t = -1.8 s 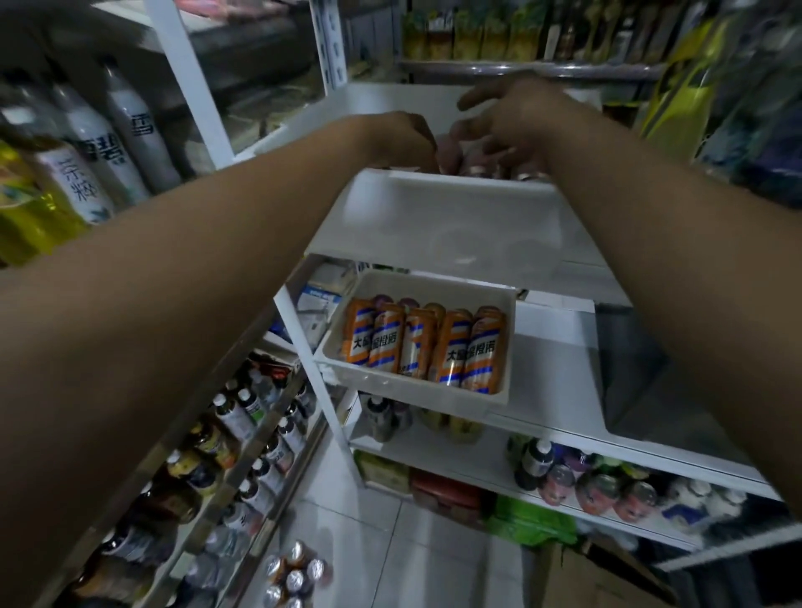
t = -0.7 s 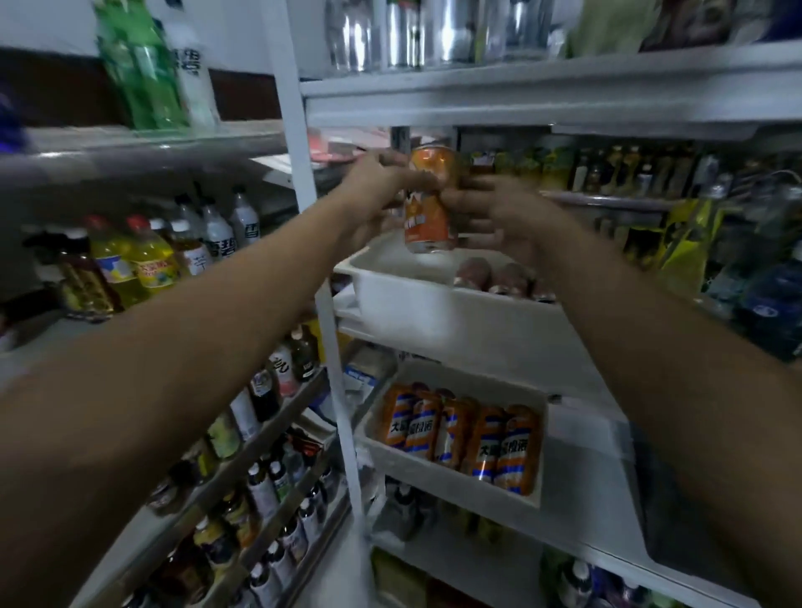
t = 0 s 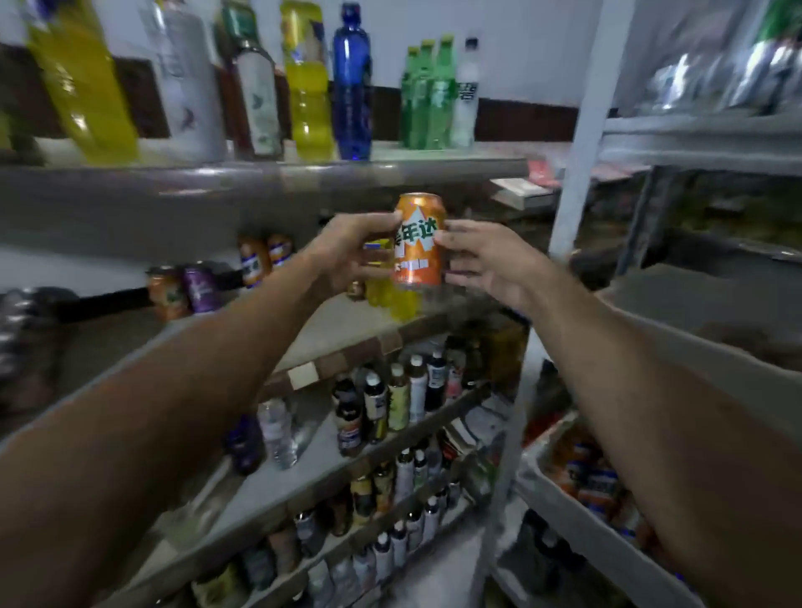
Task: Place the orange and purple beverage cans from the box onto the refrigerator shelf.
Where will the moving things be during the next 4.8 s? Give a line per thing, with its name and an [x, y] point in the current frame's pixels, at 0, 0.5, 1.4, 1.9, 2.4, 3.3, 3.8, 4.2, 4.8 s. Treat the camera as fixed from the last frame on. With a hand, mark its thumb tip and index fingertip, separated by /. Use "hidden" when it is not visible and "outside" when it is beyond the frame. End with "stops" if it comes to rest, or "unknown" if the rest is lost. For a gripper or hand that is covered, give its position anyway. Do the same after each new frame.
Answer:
orange Mirinda can: [419, 239] [246, 277] [166, 310] [169, 303] [166, 297] stops
left hand: [405, 222]/[409, 228] [225, 259]/[227, 256] [148, 307]/[148, 300] [159, 302]/[152, 293] [178, 294]/[179, 278] [620, 270]/[634, 242] [797, 303]/outside outside [764, 289]/[770, 302]
right hand: [433, 238]/[433, 226] [249, 271]/[258, 260] [171, 310]/[177, 295] [176, 302]/[181, 287] [221, 290]/[227, 272] [672, 266]/[676, 243] outside outside outside

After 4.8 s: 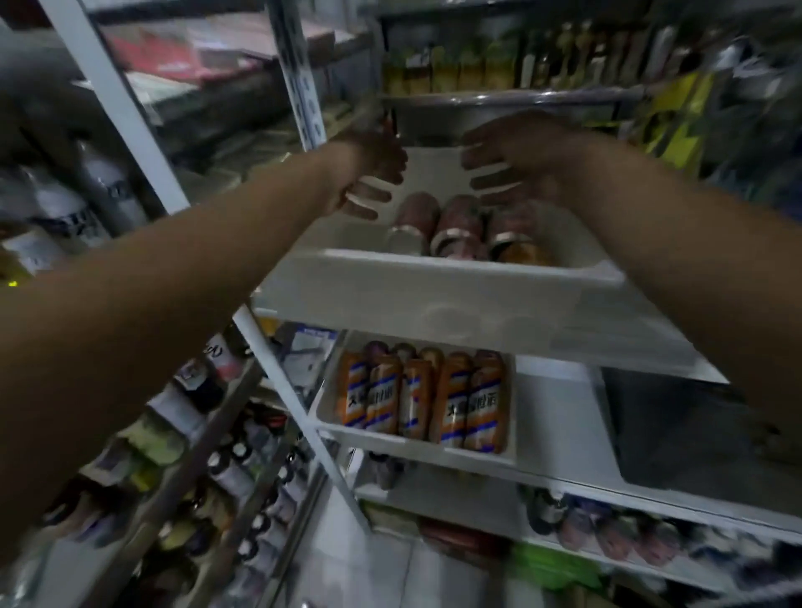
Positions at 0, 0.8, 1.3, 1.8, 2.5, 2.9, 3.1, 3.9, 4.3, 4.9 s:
pink Mirinda can: [412, 223] [413, 229] [370, 116] outside outside outside outside hidden hidden hidden
left hand: [397, 152]/[409, 165] [427, 221]/[405, 214] [357, 115]/[356, 122] outside/[6, 102] unknown
right hand: [463, 156]/[456, 152] [455, 162]/[450, 151] [415, 120]/[415, 127] outside/[3, 62] outside outside outside unknown

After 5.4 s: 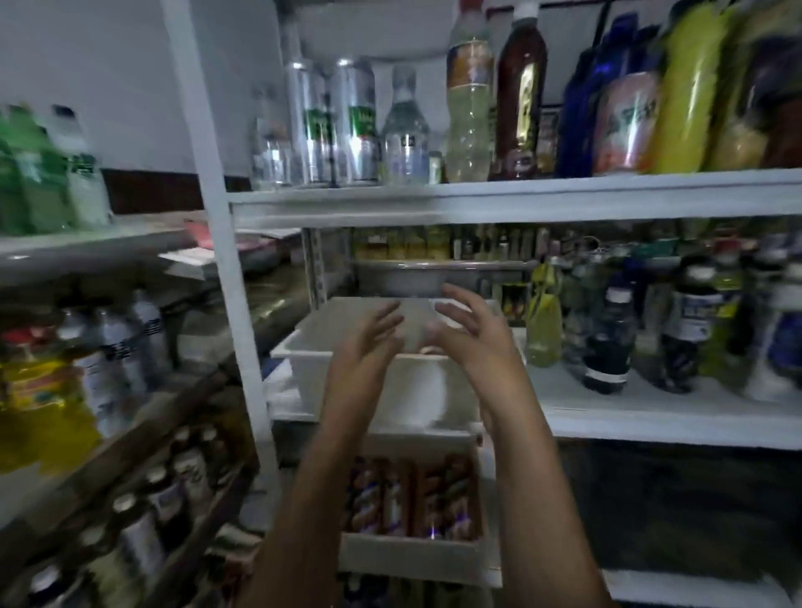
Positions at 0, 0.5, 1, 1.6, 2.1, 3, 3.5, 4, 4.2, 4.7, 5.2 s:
pink Mirinda can: hidden hidden hidden [422, 322] [346, 265] hidden hidden hidden hidden hidden hidden
left hand: [401, 336]/[401, 304] [422, 305]/[429, 296] [450, 351]/[445, 351] [433, 312]/[416, 302] [330, 266]/[321, 252] outside unknown
right hand: [430, 327]/[442, 292] [442, 309]/[446, 290] [445, 318]/[450, 298] [442, 311]/[444, 293] [358, 283]/[354, 265] outside unknown

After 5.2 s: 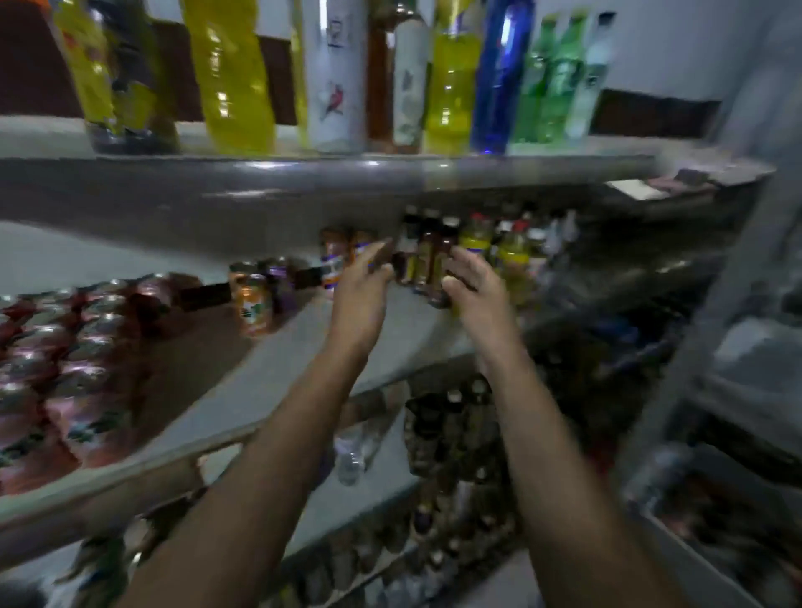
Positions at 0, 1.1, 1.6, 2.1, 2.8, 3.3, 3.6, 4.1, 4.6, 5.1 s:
pink Mirinda can: hidden outside outside outside outside outside outside [706, 264] [330, 327] [179, 312]
left hand: [385, 275]/[394, 250] outside unknown
right hand: [444, 284]/[450, 255] outside unknown

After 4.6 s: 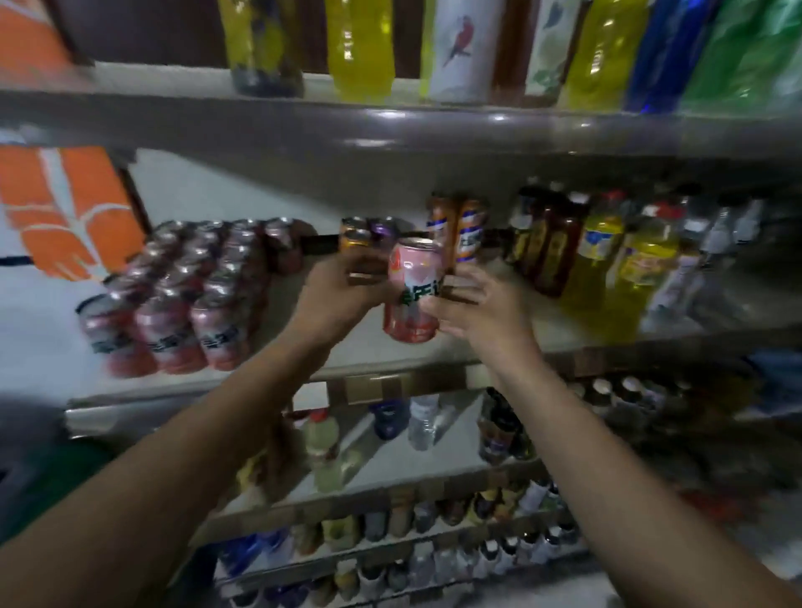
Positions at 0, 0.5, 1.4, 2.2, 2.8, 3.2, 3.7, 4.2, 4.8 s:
pink Mirinda can: [414, 290] [294, 258] [280, 261] stops
left hand: [400, 291]/[399, 267] [276, 246]/[277, 230] [281, 245]/[273, 212] [763, 328]/[764, 289] outside unknown
right hand: [422, 306]/[440, 273] [303, 271]/[312, 242] [295, 267]/[305, 237] [760, 356]/outside outside unknown

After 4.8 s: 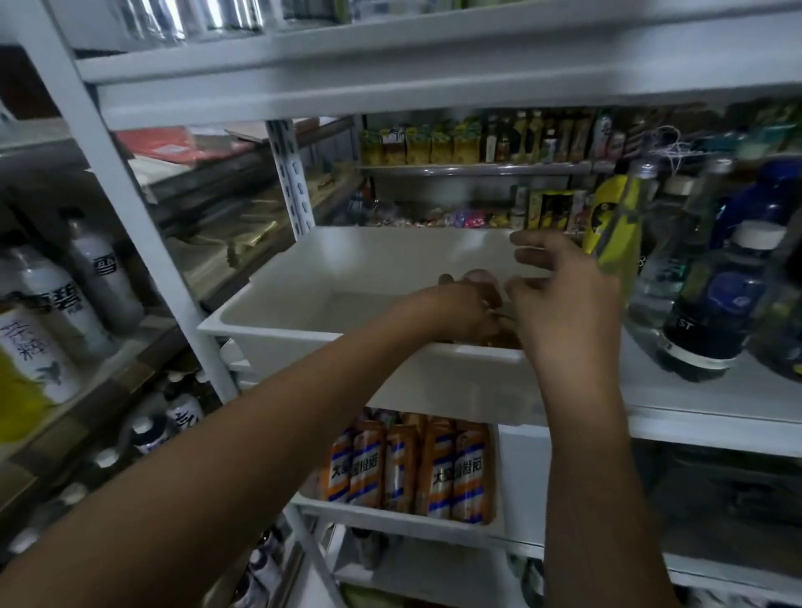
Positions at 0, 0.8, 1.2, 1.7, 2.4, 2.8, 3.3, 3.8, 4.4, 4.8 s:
orange Mirinda can: [501, 337] [493, 318] [462, 276] [469, 238] [180, 288] outside hidden outside outside outside
left hand: [515, 330]/[498, 303] [503, 325]/[508, 297] [481, 270]/[461, 214] [471, 254]/[459, 190] [190, 261]/[221, 233] outside unknown
right hand: [520, 276]/[517, 226] [519, 275]/[514, 235] [516, 273]/[519, 233] [501, 253]/[506, 220] [147, 293]/[216, 201] outside outside outside outside outside

